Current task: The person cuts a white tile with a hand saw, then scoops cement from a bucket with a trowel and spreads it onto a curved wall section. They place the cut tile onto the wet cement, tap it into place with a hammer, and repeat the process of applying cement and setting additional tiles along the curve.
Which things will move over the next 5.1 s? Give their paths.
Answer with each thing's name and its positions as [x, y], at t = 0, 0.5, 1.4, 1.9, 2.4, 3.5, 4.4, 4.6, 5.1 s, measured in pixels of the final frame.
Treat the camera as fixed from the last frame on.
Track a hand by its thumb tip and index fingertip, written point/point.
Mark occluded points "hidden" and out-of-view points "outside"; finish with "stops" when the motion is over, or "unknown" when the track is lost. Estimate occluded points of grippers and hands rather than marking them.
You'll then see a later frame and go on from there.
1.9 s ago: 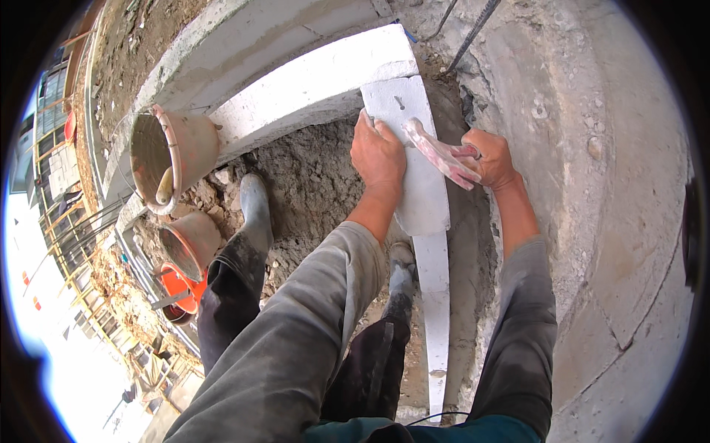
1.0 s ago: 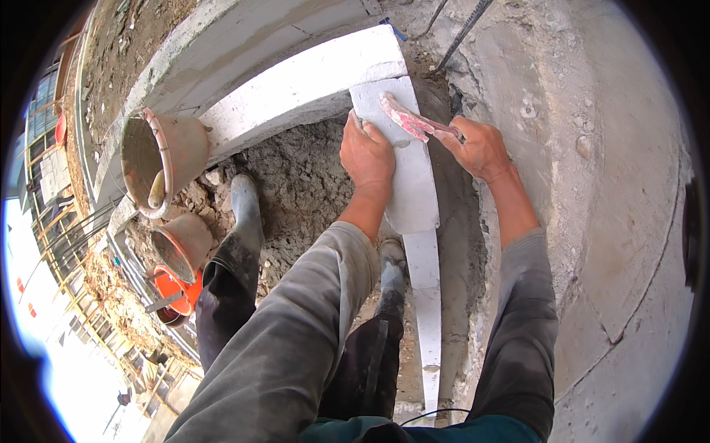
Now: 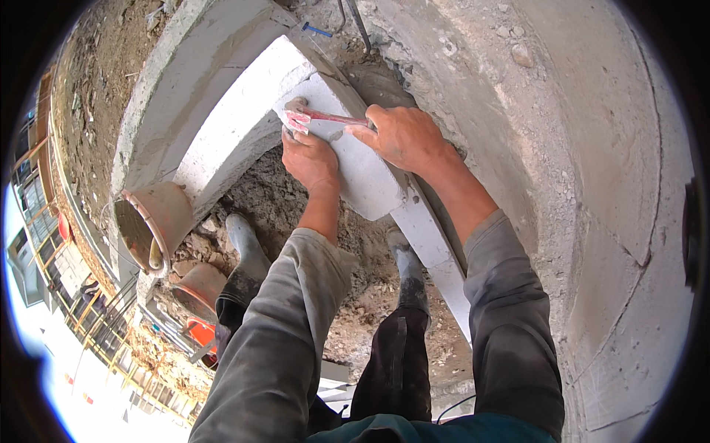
red-handled claw hammer: [342, 121] [450, 221] [441, 270] [405, 298] [402, 303] [261, 63] [252, 37] [258, 58] [259, 66]
thin metal nail: hidden hidden hidden hidden [255, 91] [253, 68] [250, 84] stops
left hand: [297, 131]/[295, 130] [284, 127]/[278, 131] [278, 161]/[281, 157] [272, 166]/[279, 158] [266, 73]/[273, 68] [287, 57]/[284, 52] [323, 98]/[262, 74] stops
right hand: [365, 142]/[389, 138] [439, 220]/[438, 227] [432, 274]/[431, 279] [398, 316]/[400, 315] [388, 321]/[395, 313] [274, 65]/[258, 34] [271, 58]/[270, 30] [268, 60]/[263, 31] [262, 60]/[260, 29]

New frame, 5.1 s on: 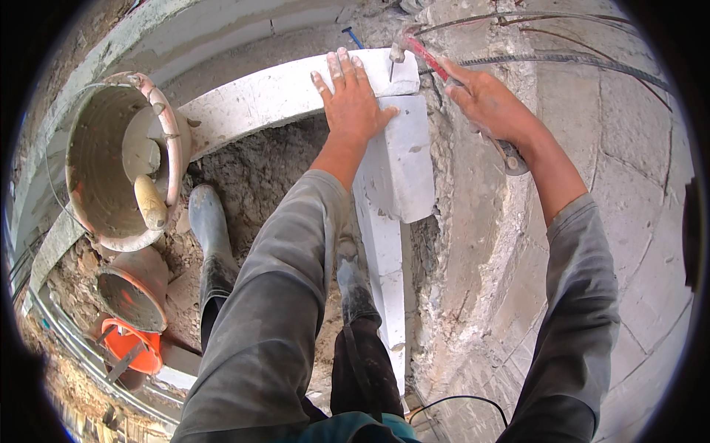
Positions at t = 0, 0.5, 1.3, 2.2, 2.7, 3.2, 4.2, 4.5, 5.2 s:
red-handled claw hammer: [449, 80] [449, 75] [435, 98] [393, 227] [173, 371] [205, 373] hidden hidden hidden
pale pink mortar bucket with wire handle: [126, 159] [126, 159] [126, 159] [126, 159] [126, 159] [126, 159] [240, 233] [219, 195] [179, 188]
wooden-handled trowel: [145, 181] [145, 181] [145, 181] [145, 181] [145, 181] [150, 150] [275, 266] [458, 165] [435, 107]
right hand: [452, 78]/[448, 50] [450, 86]/[445, 59] [446, 114]/[442, 87] [398, 266]/[406, 224] [201, 208]/[194, 173] [188, 143]/[184, 119] [347, 294]/[332, 252] [472, 215]/[472, 179] [456, 170]/[455, 142]

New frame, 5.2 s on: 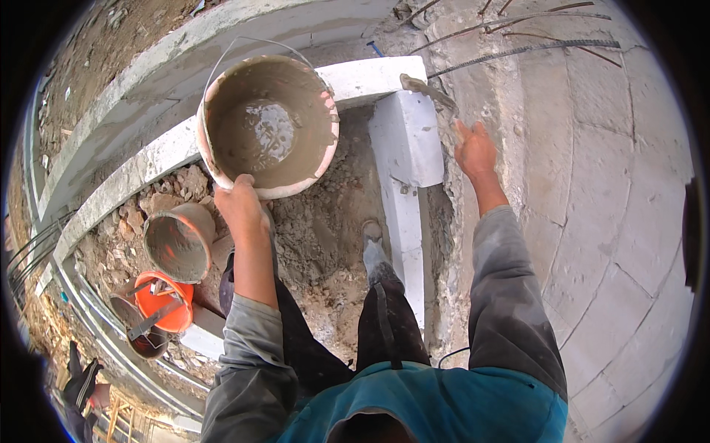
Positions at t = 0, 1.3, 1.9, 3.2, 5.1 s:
pale pink mortar bucket with wire handle: [268, 126] [267, 134] [267, 135] [253, 144] [257, 159]
wooden-handled trowel: [439, 97] [420, 116] [425, 146] [390, 166] [375, 124]
left hand: [248, 177]/[240, 166] [243, 182]/[235, 169] [251, 183]/[243, 167] [232, 198]/[225, 185] [233, 216]/[223, 202]
right hand: [459, 146]/[457, 124] [424, 146]/[428, 144] [420, 174]/[425, 160] [383, 190]/[387, 179] [363, 135]/[363, 138]

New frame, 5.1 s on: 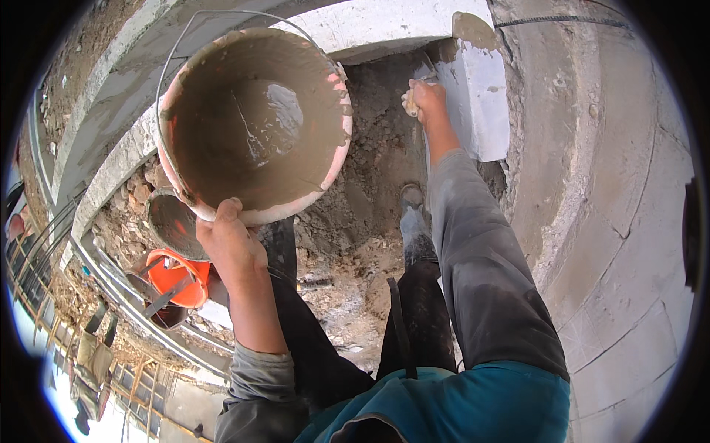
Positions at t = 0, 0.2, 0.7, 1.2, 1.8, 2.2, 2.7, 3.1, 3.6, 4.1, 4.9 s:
pale pink mortar bucket with wire handle: [255, 125] [261, 124] [281, 106] [308, 171] [312, 199] [334, 206] [262, 232] [195, 302] [228, 389] [274, 364] [332, 391]
wooden-handled trowel: [425, 75] [440, 87] [487, 124] [523, 156] [478, 140] [469, 183] [428, 176] [469, 195] [549, 264] [558, 276] [407, 397]
left hand: [233, 199]/[222, 180] [237, 196]/[226, 180] [248, 171]/[238, 152] [279, 228]/[268, 197] [291, 254]/[286, 230] [309, 265]/[301, 239] [257, 318]/[248, 296] [223, 372]/[208, 350] [263, 415]/[245, 404] [296, 390]/[286, 380] [349, 404]/[340, 398]
right hand: [409, 88]/[409, 92] [429, 98]/[426, 100] [469, 154]/[464, 142] [519, 182]/[514, 175] [495, 138]/[488, 135] [473, 202]/[471, 199] [431, 208]/[442, 195] [464, 228]/[473, 215] [543, 288]/[553, 276] [551, 300]/[559, 292] [441, 397]/[439, 393]

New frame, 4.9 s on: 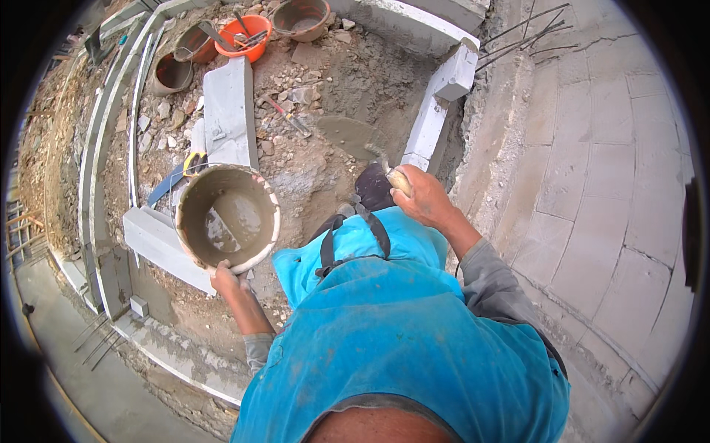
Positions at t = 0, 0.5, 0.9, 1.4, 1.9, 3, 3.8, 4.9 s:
pale pink mortar bucket with wire handle: [227, 218] [250, 201] [294, 154] [378, 155] [367, 152] [357, 157] [384, 178] [364, 170]
wooden-handled trowel: [368, 148] [364, 156] [333, 130] [368, 180] [437, 152] [433, 154] [375, 203] [414, 179]
left hand: [226, 260]/[217, 254] [245, 245]/[236, 237] [269, 197]/[259, 179] [341, 177]/[338, 162] [345, 168]/[345, 164] [339, 173]/[338, 168] [358, 190]/[357, 168] [343, 184]/[342, 181]
right hand: [402, 190]/[404, 174] [394, 196]/[390, 169] [362, 166]/[353, 146] [390, 207]/[380, 195] [428, 168]/[432, 164] [433, 168]/[436, 164] [381, 215]/[379, 205] [410, 195]/[415, 181]

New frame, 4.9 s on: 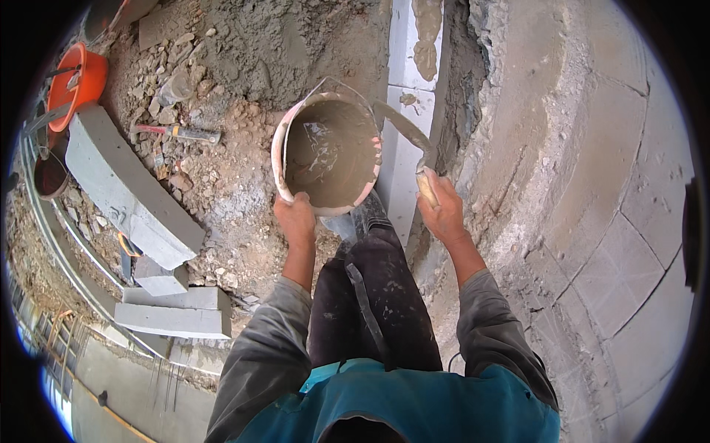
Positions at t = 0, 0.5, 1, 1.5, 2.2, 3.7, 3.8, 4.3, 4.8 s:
pale pink mortar bucket with wire handle: [327, 153] [357, 179] [361, 172] [313, 172] [339, 201] [403, 111] [376, 78] [273, 138] [301, 146]
wooden-handled trowel: [419, 146] [377, 199] [396, 204] [423, 125] [381, 200] [413, 149] [429, 120] outside outside
left hand: [303, 195]/[300, 186] [329, 221]/[309, 185] [326, 211]/[324, 203] [289, 214]/[287, 211] [306, 244]/[300, 226] [338, 162]/[323, 125] [323, 134]/[318, 123] [256, 185]/[251, 180] [282, 197]/[277, 188]
right hand: [417, 179]/[422, 152] [381, 224]/[377, 201] [404, 253]/[401, 224] [414, 155]/[428, 140] [398, 245]/[397, 222] [441, 195]/[444, 165] [455, 167]/[459, 138] [503, 27]/[497, 16] [503, 28]/[501, 18]

